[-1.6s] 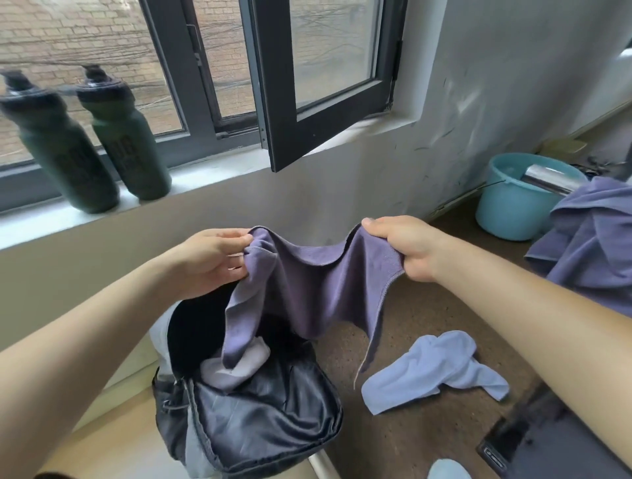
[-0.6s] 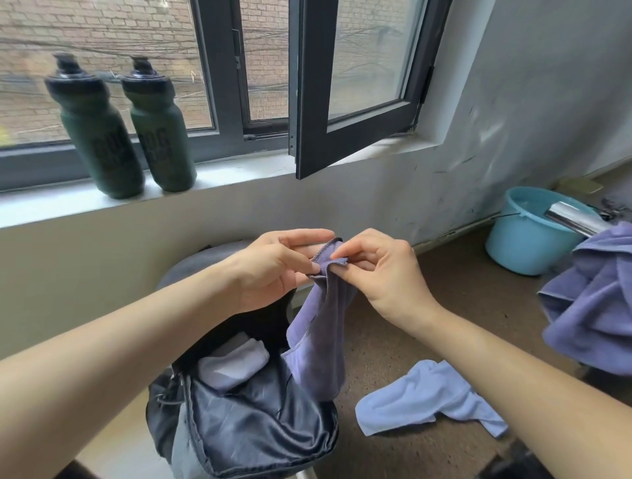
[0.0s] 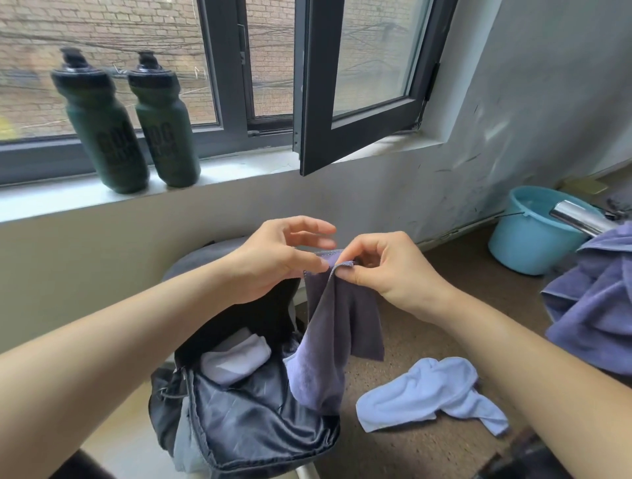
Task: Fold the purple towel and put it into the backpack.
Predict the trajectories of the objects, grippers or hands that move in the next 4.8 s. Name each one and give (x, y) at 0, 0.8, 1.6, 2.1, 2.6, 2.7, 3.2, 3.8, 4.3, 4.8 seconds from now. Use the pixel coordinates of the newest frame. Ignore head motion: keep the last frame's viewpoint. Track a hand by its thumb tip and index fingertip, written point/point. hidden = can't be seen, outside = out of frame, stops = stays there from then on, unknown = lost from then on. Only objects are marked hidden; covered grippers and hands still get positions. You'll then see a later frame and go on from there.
purple towel: (331, 329) (334, 329) (370, 293) (368, 293) (357, 276) (351, 274) (334, 276) (341, 330) (333, 312) (374, 280)
left hand: (325, 273)/(334, 239) (341, 254)/(339, 244) (337, 317)/(309, 318) (317, 288)/(278, 287) (297, 242)/(268, 260) (290, 228)/(269, 249) (272, 211)/(263, 224) (348, 236)/(342, 253) (355, 241)/(357, 247) (366, 283)/(350, 271)
right hand: (339, 271)/(338, 269) (346, 259)/(353, 245) (393, 217)/(397, 214) (435, 219)/(437, 217) (441, 224)/(444, 222) (439, 225)/(439, 223) (420, 221)/(423, 226) (349, 242)/(349, 252) (355, 254)/(348, 229) (387, 225)/(390, 225)

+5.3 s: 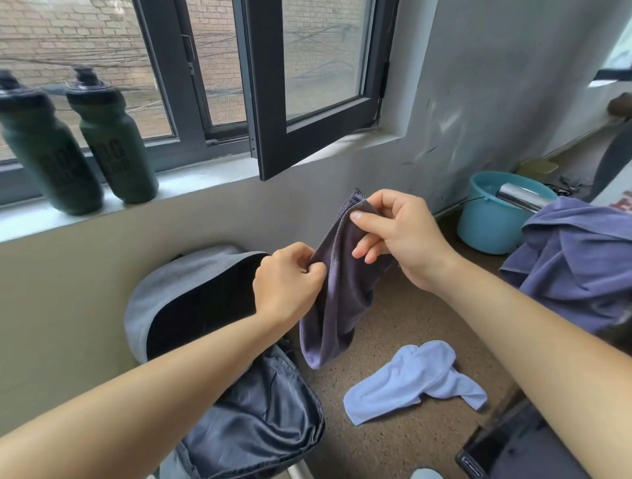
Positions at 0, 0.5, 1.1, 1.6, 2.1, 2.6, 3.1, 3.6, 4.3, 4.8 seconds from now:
purple towel: (341, 281) (343, 260) (352, 273) (370, 274) (321, 288) (331, 278) (321, 270) (307, 265) (326, 247) (321, 273)
left hand: (315, 264)/(318, 266) (314, 298)/(307, 313) (282, 319)/(299, 308) (280, 297)/(296, 285) (238, 270)/(249, 272) (241, 269)/(235, 277) (228, 261)/(245, 259) (238, 220)/(245, 247) (251, 240)/(257, 237) (282, 288)/(274, 238)
right hand: (353, 216)/(359, 220) (376, 202)/(378, 201) (405, 214)/(404, 213) (425, 209)/(431, 216) (405, 247)/(405, 247) (410, 230)/(407, 232) (404, 233)/(393, 223) (365, 258)/(364, 210) (403, 237)/(390, 205) (384, 268)/(373, 219)

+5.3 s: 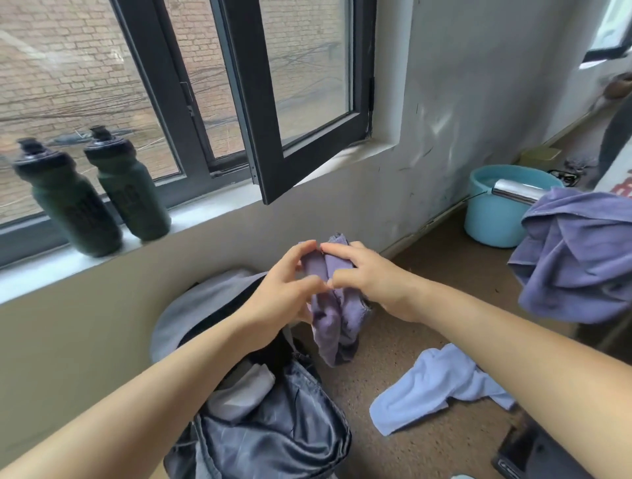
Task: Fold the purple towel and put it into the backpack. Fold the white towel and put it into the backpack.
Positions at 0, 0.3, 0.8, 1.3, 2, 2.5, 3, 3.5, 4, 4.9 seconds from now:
purple towel: (336, 304) (332, 311) (322, 262) (323, 312) (315, 320) (344, 295) (334, 293) (271, 348) (242, 349) (238, 358)
left hand: (326, 284)/(325, 243) (315, 263)/(312, 227) (307, 247)/(325, 265) (324, 303)/(325, 285) (322, 288)/(339, 303) (318, 257)/(339, 283) (355, 319)/(345, 294) (264, 356)/(264, 333) (231, 360)/(220, 342) (237, 385)/(251, 361)
right hand: (323, 280)/(316, 245) (321, 292)/(320, 261) (350, 253)/(339, 213) (343, 292)/(334, 245) (342, 277)/(328, 266) (342, 255)/(350, 255) (343, 244)/(342, 254) (320, 314)/(322, 307) (295, 422)/(306, 374) (322, 402)/(296, 380)

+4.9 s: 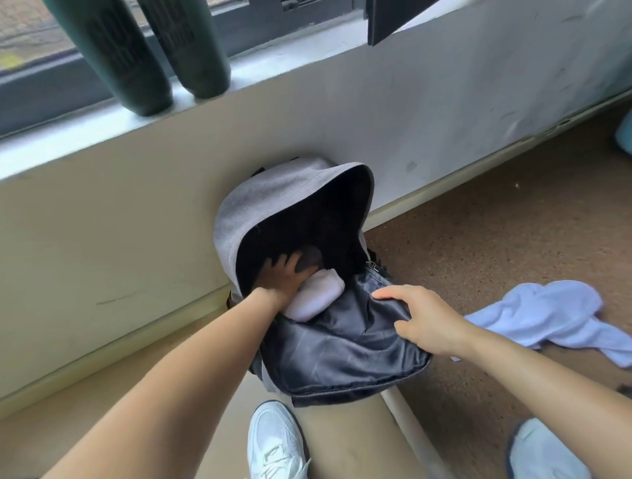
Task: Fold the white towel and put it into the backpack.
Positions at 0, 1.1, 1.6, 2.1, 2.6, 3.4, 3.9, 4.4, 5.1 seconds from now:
purple towel: (306, 259) (296, 274) stops
white towel: (548, 316) (552, 320) (563, 289) (580, 208) (514, 241) (440, 263) (451, 265) (405, 192) (521, 271)
left hand: (303, 285)/(317, 263) (437, 336)/(432, 344) (435, 290)/(446, 285) (488, 199)/(447, 125) (457, 34)/(457, 116) (310, 118)/(315, 123) (436, 175)/(412, 193) (323, 118)/(323, 127) (427, 119)/(427, 135)
right hand: (403, 323)/(373, 293) (512, 340)/(504, 335) (532, 197)/(535, 208) outside (470, 168)/(473, 173) (485, 216)/(499, 218) (462, 179)/(472, 174) (504, 158)/(530, 170) (539, 120)/(519, 120)

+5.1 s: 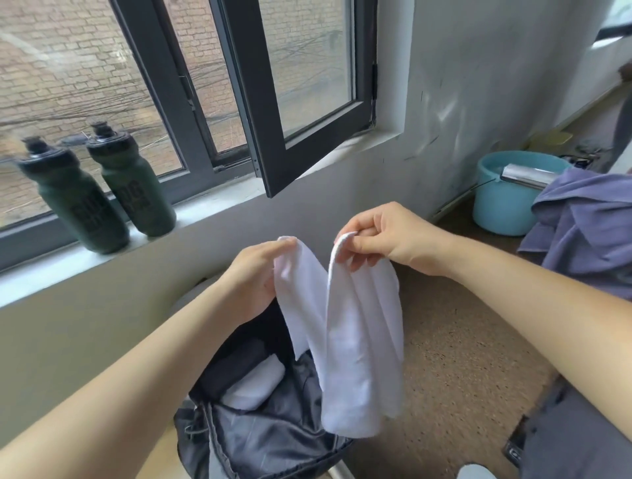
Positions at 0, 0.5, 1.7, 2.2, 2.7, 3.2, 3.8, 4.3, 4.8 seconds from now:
white towel: (348, 331) (325, 312) (368, 312) (358, 306) (384, 277) (347, 265) (341, 290) (329, 266) (338, 311)
left hand: (299, 245)/(301, 253) (313, 246)/(330, 250) (326, 275)/(338, 262) (350, 277)/(342, 284) (343, 320)/(302, 319) (274, 238)/(278, 242) (262, 242)/(259, 235) (260, 232)/(259, 246) (251, 249)/(245, 255)
right hand: (348, 245)/(339, 246) (326, 252)/(333, 255) (337, 233)/(340, 238) (343, 225)/(345, 230) (401, 172)/(406, 189) (422, 197)/(423, 203) (405, 224)/(407, 221) (394, 213)/(399, 223) (392, 214)/(403, 230)

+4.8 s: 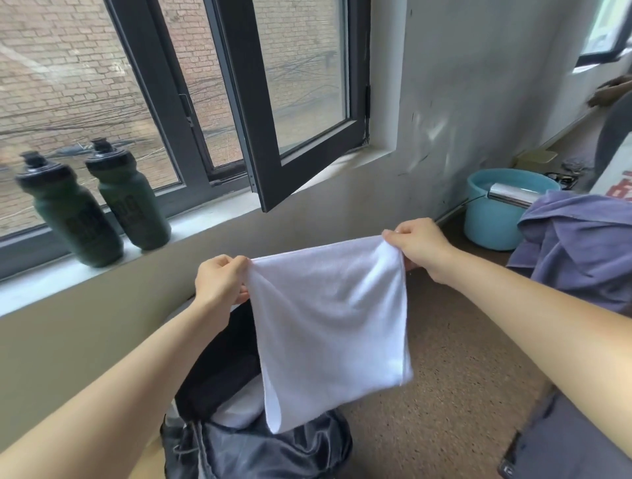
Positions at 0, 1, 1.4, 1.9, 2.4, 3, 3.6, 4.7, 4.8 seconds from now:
white towel: (331, 326) (333, 338) (321, 332) (331, 304) (362, 280) (380, 267) (367, 283) (354, 257) (343, 262)
left hand: (245, 263)/(240, 270) (319, 264)/(310, 274) (322, 261)/(312, 271) (318, 300)/(307, 301) (348, 347)/(339, 346) (350, 340)/(328, 331) (373, 303)/(351, 285) (283, 280)/(297, 288) (271, 273)/(285, 280)
right hand: (384, 230)/(395, 246) (334, 259)/(321, 269) (325, 273)/(306, 246) (343, 238)/(344, 240) (375, 206)/(375, 208) (394, 203)/(389, 200) (367, 215)/(364, 213) (417, 196)/(423, 208) (415, 198)/(424, 211)

